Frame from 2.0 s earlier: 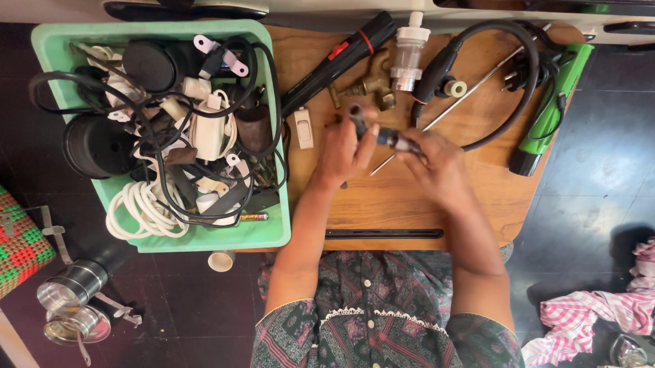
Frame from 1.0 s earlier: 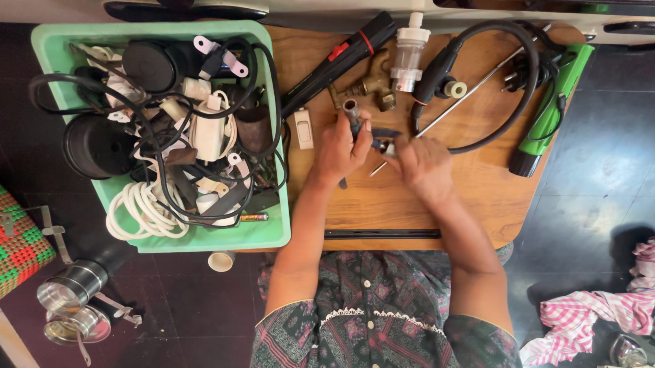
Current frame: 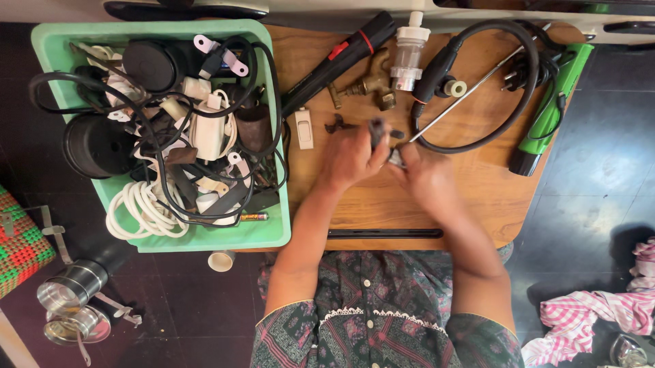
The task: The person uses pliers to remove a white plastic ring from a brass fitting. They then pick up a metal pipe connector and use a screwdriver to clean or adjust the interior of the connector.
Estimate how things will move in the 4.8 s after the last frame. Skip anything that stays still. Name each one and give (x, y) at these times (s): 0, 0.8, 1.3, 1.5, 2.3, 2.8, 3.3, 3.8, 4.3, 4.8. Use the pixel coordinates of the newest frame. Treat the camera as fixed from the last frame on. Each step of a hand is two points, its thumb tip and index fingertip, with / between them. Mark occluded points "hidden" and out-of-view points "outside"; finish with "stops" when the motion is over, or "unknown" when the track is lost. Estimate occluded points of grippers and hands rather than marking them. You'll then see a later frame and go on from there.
blue Y-shaped socket wrench: (380, 141) (385, 140) (375, 131) (393, 155) (389, 151) (375, 130) (376, 128) (383, 126) (391, 132) (375, 117)
silver tubular metal socket: (399, 157) (403, 154) (394, 144) (411, 164) (410, 166) (395, 143) (404, 137) (410, 135) (418, 146) (403, 124)
left hand: (386, 138)/(384, 128) (392, 137)/(389, 126) (385, 128)/(379, 115) (395, 146)/(393, 137) (398, 147)/(394, 134) (387, 125)/(382, 113) (397, 132)/(387, 107) (386, 139)/(384, 126) (392, 142)/(389, 129) (382, 124)/(377, 116)
right hand: (386, 168)/(401, 156) (390, 165)/(403, 153) (387, 149)/(403, 135) (392, 179)/(396, 170) (391, 175)/(392, 159) (386, 152)/(401, 139) (402, 142)/(407, 122) (402, 141)/(415, 123) (410, 148)/(411, 140) (396, 133)/(411, 112)

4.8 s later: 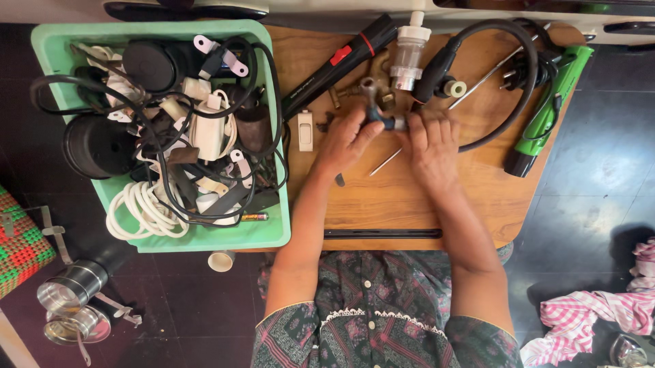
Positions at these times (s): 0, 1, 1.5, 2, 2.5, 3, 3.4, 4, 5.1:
blue Y-shaped socket wrench: (376, 117) (380, 123) (380, 123) (377, 120) (379, 122) (374, 117) (386, 126) (381, 121) (386, 129)
silver tubular metal socket: (403, 124) (411, 136) (422, 138) (420, 136) (425, 137) (415, 125) (418, 138) (408, 132) (411, 141)
left hand: (382, 124)/(377, 116) (383, 133)/(380, 126) (384, 131)/(382, 125) (384, 128)/(383, 124) (383, 130)/(383, 125) (382, 123)/(381, 118) (389, 136)/(386, 132) (388, 130)/(381, 127) (391, 141)/(384, 133)
right hand: (396, 133)/(411, 112) (398, 149)/(417, 126) (414, 152)/(430, 131) (421, 136)/(430, 132) (439, 123)/(433, 125) (407, 140)/(430, 117) (413, 146)/(421, 129) (395, 144)/(416, 123) (398, 146)/(410, 132)

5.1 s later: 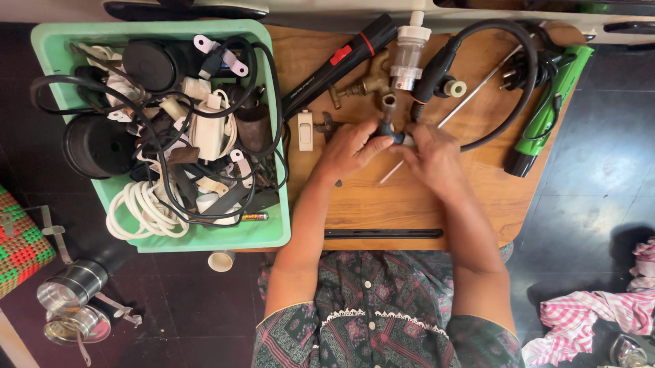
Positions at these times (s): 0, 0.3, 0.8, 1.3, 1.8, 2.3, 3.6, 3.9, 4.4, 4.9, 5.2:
blue Y-shaped socket wrench: (386, 129) (381, 121) (377, 120) (380, 124) (381, 126) (398, 146) (385, 130) (387, 132) (381, 132) (346, 117) (350, 111)
silver tubular metal socket: (411, 141) (410, 132) (407, 131) (406, 135) (406, 139) (422, 162) (423, 141) (422, 146) (421, 141) (507, 119) (408, 146)
left hand: (391, 140)/(385, 132) (390, 132)/(383, 127) (386, 128)/(384, 124) (388, 131)/(383, 129) (386, 135)/(383, 133) (400, 158)/(396, 147) (391, 140)/(389, 130) (392, 142)/(389, 131) (393, 148)/(393, 130) (351, 129)/(359, 114) (361, 128)/(345, 91)
right hand: (399, 146)/(410, 132) (400, 138)/(416, 123) (398, 139)/(417, 120) (399, 139)/(410, 122) (396, 140)/(412, 124) (407, 174)/(407, 162) (406, 141)/(427, 123) (418, 154)/(421, 129) (429, 135)/(422, 118) (490, 108)/(506, 98) (411, 155)/(410, 137)

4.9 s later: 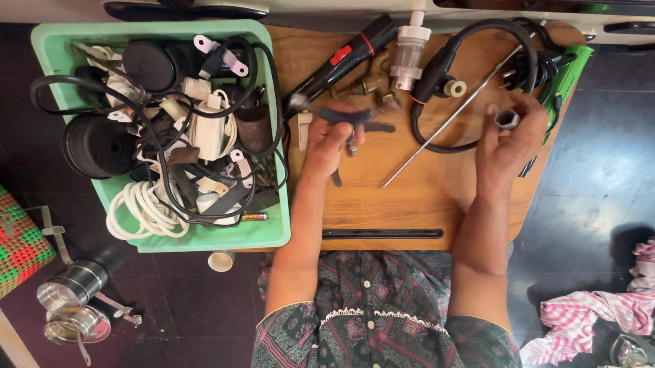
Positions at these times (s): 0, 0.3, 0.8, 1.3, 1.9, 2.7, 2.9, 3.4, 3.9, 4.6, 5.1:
blue Y-shaped socket wrench: (346, 118) (350, 111) (360, 118) (359, 117) (351, 105) (368, 110) (381, 110) (370, 110) (374, 110) (343, 109) (363, 110)
silver tubular metal socket: (507, 120) (408, 146) (412, 136) (408, 135) (431, 139) (418, 131) (430, 150) (415, 140) (423, 148) (452, 130) (427, 135)
left hand: (351, 130)/(359, 114) (361, 129)/(346, 91) (373, 132)/(356, 96) (371, 127)/(357, 95) (355, 104)/(372, 89) (371, 111)/(388, 95) (382, 119)/(399, 103) (368, 121)/(389, 101) (368, 120)/(387, 100) (349, 120)/(358, 101) (364, 123)/(373, 104)
right hand: (490, 109)/(506, 99) (411, 155)/(410, 137) (411, 147)/(413, 126) (406, 145)/(408, 122) (428, 147)/(432, 126) (416, 138)/(419, 119) (422, 161)/(425, 143) (417, 148)/(429, 130) (409, 159)/(430, 151) (436, 136)/(457, 121) (414, 143)/(429, 125)

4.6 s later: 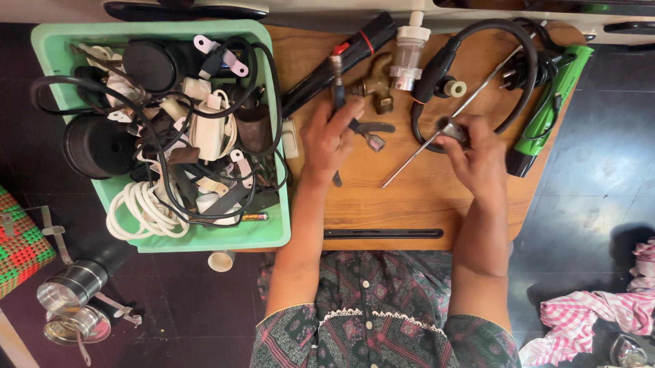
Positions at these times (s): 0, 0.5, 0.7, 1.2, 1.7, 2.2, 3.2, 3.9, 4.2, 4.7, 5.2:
blue Y-shaped socket wrench: (343, 109) (363, 110) (362, 109) (355, 117) (344, 129) (346, 125) (379, 134) (375, 151) (384, 161) (385, 166) (381, 159)
silver tubular metal socket: (452, 130) (427, 135) (426, 134) (434, 128) (428, 129) (421, 132) (411, 135) (407, 152) (416, 164) (416, 164) (416, 157)
left hand: (349, 120)/(358, 101) (364, 123)/(373, 104) (364, 118)/(369, 100) (369, 117)/(367, 103) (352, 123)/(353, 134) (347, 111)/(353, 130) (390, 127)/(373, 137) (392, 137)/(370, 147) (400, 145)/(378, 153) (398, 149)/(378, 157) (396, 141)/(375, 150)
right hand: (436, 136)/(457, 121) (414, 143)/(429, 125) (414, 142)/(429, 127) (426, 136)/(442, 118) (423, 134)/(434, 116) (417, 139)/(427, 119) (406, 143)/(412, 123) (398, 158)/(408, 143) (401, 177)/(406, 165) (403, 179)/(406, 173) (404, 169)/(404, 154)

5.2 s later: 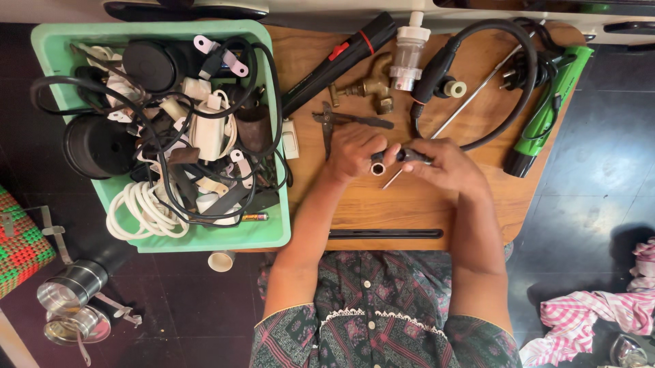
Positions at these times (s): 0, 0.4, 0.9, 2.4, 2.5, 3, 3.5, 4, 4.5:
blue Y-shaped socket wrench: (381, 158) (370, 145) (371, 146) (381, 140) (382, 142) (377, 141) (376, 130) (381, 133) (381, 128)
silver tubular metal socket: (416, 156) (411, 140) (411, 143) (425, 167) (420, 162) (426, 155) (433, 131) stops
left hand: (395, 141)/(374, 150) (385, 128)/(371, 137) (390, 131)/(372, 140) (401, 129)/(383, 138) (401, 130)/(384, 139) (399, 126)/(381, 137) (398, 112)/(384, 122) (404, 116)/(388, 125) (406, 114)/(390, 123)
right hand: (403, 169)/(403, 153) (406, 141)/(413, 127) (402, 153)/(407, 130) (425, 157)/(411, 165) (421, 164)/(411, 163) (440, 148)/(427, 156) (425, 142)/(442, 126) (441, 143)/(441, 127) (447, 139)/(451, 116)

